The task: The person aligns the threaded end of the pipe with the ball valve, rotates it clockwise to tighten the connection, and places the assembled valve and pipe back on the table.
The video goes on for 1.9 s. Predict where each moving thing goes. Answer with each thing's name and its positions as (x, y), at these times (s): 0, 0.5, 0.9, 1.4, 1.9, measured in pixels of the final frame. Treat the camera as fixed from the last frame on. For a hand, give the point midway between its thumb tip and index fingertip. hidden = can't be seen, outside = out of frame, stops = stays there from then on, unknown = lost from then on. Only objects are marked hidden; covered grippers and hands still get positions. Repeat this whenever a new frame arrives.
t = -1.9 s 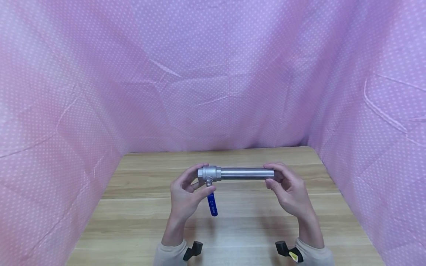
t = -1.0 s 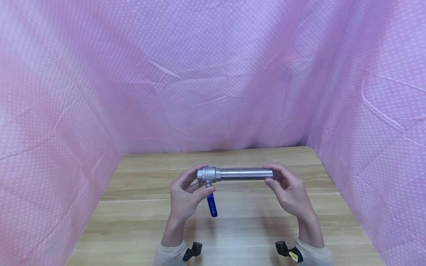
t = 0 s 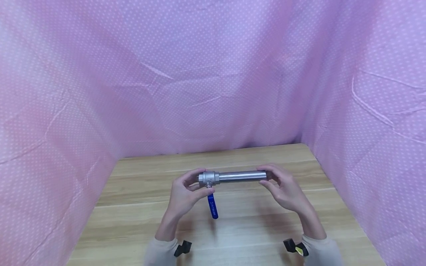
steel ball valve with blue handle: (209, 180) (210, 184) (212, 185) stops
steel threaded pipe: (242, 177) (240, 179) (239, 182) (238, 184) (237, 186)
left hand: (208, 181) (209, 184) (210, 186) stops
right hand: (259, 178) (255, 181) (252, 184) (250, 187) (248, 188)

